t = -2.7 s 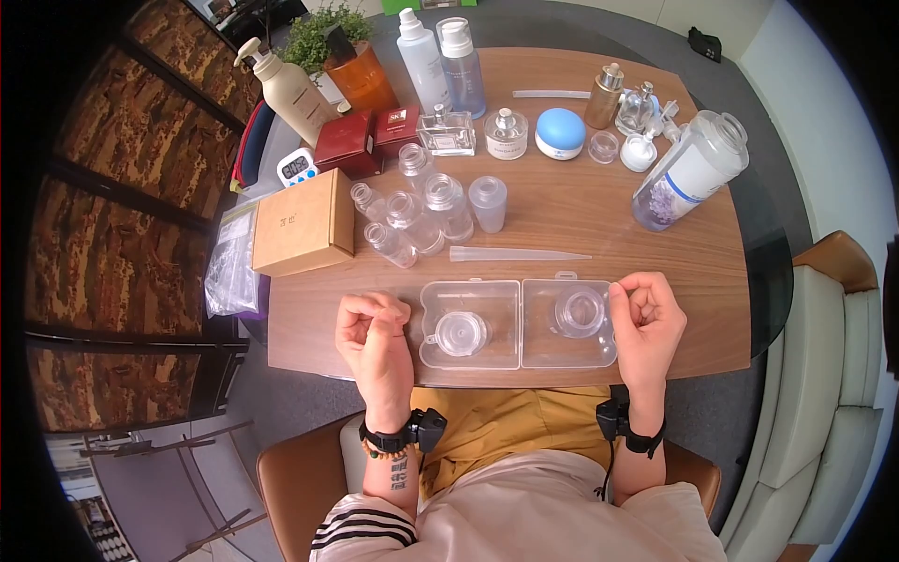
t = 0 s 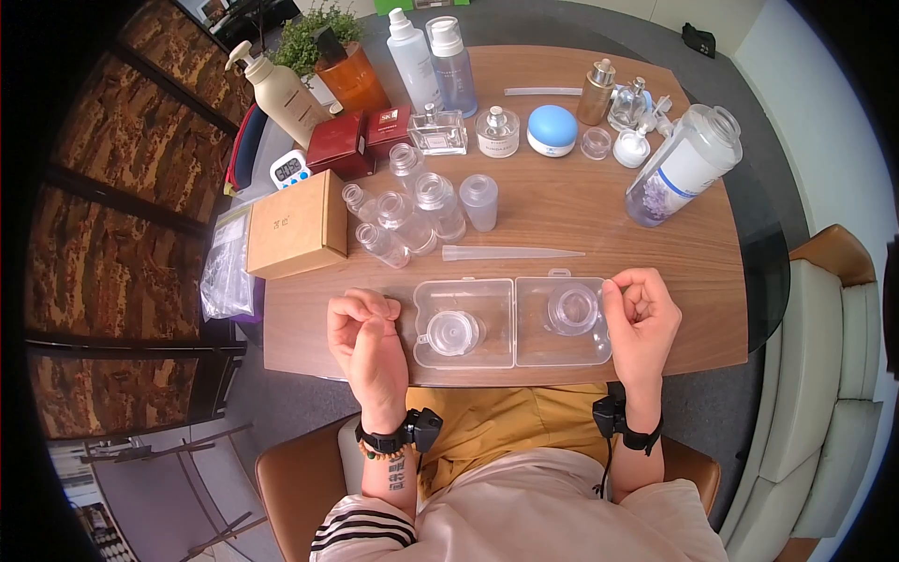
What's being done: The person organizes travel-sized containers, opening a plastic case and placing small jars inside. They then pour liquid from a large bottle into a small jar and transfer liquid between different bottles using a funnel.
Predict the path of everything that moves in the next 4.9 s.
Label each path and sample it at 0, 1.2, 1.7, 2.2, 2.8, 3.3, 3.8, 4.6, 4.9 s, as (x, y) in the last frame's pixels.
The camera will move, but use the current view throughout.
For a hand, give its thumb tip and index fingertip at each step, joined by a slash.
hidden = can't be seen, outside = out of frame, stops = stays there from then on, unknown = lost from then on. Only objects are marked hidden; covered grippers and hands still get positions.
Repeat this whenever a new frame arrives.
small clear funnel: (452, 332) (452, 332) (452, 332) (452, 332) (452, 329) (449, 329) (450, 332) (403, 342) (362, 342)
left hand: (378, 318)/(363, 317) (368, 319)/(373, 329) (396, 317)/(391, 322) (403, 328)/(385, 328) (417, 324)/(428, 322) (413, 326)/(423, 331) (423, 349)/(430, 350) (386, 348)/(404, 368) (354, 352)/(374, 369)

